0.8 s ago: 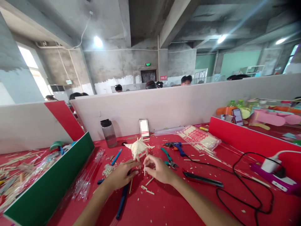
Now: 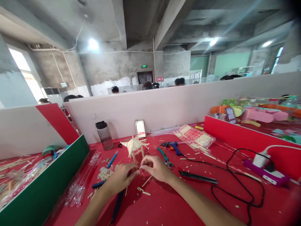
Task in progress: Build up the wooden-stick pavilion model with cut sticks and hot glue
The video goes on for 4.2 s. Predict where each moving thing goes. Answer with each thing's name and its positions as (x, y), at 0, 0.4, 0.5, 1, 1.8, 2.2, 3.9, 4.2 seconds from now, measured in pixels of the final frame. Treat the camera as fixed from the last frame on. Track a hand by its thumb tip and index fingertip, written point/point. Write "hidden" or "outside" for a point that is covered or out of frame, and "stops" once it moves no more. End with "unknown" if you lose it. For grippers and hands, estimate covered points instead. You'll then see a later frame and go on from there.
dark blue pipe cutter: (120, 195) (120, 195) (120, 195) (120, 195) (120, 195) (120, 195) (115, 186) (129, 190)
left hand: (139, 171)/(140, 173) (136, 175)/(138, 176) (134, 176)/(135, 177) (123, 169)/(122, 173) (126, 174)/(126, 176) unknown
right hand: (142, 167)/(141, 168) (141, 169)/(140, 169) (141, 169)/(140, 170) (146, 168)/(143, 169) (146, 169)/(145, 171) (146, 169)/(144, 171) (143, 170)/(142, 172) (134, 171)/(133, 171)

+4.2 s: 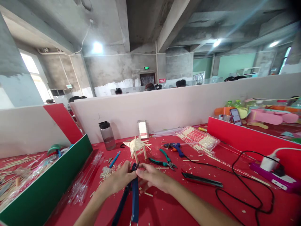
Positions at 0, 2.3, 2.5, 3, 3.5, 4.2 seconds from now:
dark blue pipe cutter: (133, 184) (162, 167) (160, 168) (159, 168) (158, 167) (156, 161)
left hand: (135, 171)/(128, 173) (115, 163)/(116, 165) (109, 162)/(109, 163) (107, 159)/(109, 161) (109, 158)/(107, 162) unknown
right hand: (136, 170)/(136, 171) (154, 159)/(153, 159) (153, 160)/(152, 160) (152, 162)/(151, 162) (153, 161)/(151, 161) (152, 158)/(148, 158)

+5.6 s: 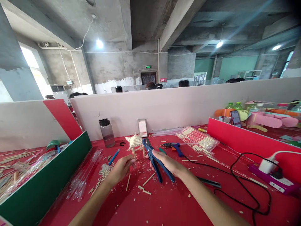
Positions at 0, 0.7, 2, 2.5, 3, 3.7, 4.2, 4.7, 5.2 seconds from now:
dark blue pipe cutter: (154, 159) (150, 154) (145, 160) (144, 161) (144, 161) (143, 163) (144, 162) (146, 179) (143, 179)
short wooden stick: (133, 160) (134, 158) (136, 159) (136, 159) (136, 160) (136, 161) (132, 160) (128, 171) (135, 165)
left hand: (137, 158)/(134, 165) (137, 160)/(135, 157) (139, 159)/(138, 164) (139, 159)/(137, 165) (139, 159)/(137, 165) (140, 161)/(138, 167) (134, 159)/(133, 160) (132, 165)/(128, 168) (135, 163)/(134, 165)
right hand: (153, 149)/(147, 159) (149, 155)/(150, 162) (146, 163)/(148, 170) (145, 163)/(148, 170) (145, 162)/(147, 168) (144, 164)/(147, 169) (147, 163)/(151, 169) (143, 177)/(146, 170) (136, 173)/(136, 169)

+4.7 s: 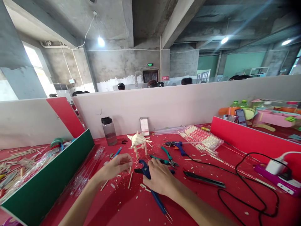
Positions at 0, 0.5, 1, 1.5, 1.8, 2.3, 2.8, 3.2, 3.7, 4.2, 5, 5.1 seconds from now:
short wooden stick: (130, 169) (138, 163) (140, 159) (142, 156) (142, 154) (139, 151) stops
left hand: (134, 163)/(130, 166) (137, 162)/(136, 163) (131, 153)/(131, 151) (132, 152)/(133, 152) (134, 157)/(136, 155) (134, 157)/(137, 156) (133, 157)/(137, 154) (132, 158)/(136, 155) (129, 158)/(132, 152) (130, 158)/(135, 154) stops
right hand: (145, 176)/(148, 168) (138, 171)/(139, 167) (143, 161)/(140, 162) (144, 156)/(144, 158) (144, 155)/(143, 156) (140, 152)/(141, 154) (139, 151)/(140, 153) stops

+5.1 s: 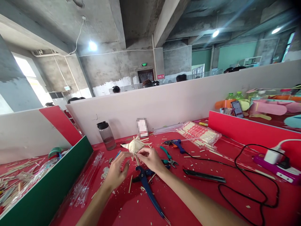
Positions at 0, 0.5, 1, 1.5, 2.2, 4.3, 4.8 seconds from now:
light blue pen: (117, 156) (117, 156) (117, 156) (117, 156) (117, 156) (117, 156) (111, 160)
left hand: (128, 162)/(133, 158) (130, 160)/(134, 153) (133, 159)/(137, 154) (130, 159)/(129, 159) (140, 158)/(139, 158) unknown
right hand: (137, 155)/(137, 157) (137, 154)/(136, 157) (137, 155)/(138, 156) (138, 156)/(137, 156) (139, 156)/(140, 154) (107, 168)/(107, 168) (96, 169)/(96, 171)

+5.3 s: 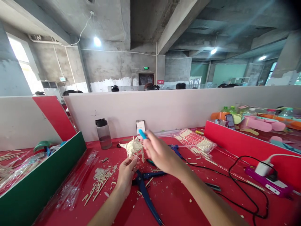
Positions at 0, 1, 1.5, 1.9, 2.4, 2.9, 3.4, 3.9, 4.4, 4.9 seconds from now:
light blue pen: (143, 135) (147, 150) (150, 149) (154, 149) (145, 155) stops
right hand: (144, 140)/(140, 144) (146, 153)/(144, 155) (151, 151)/(146, 158) (150, 151)/(148, 151) (143, 156)/(140, 154) stops

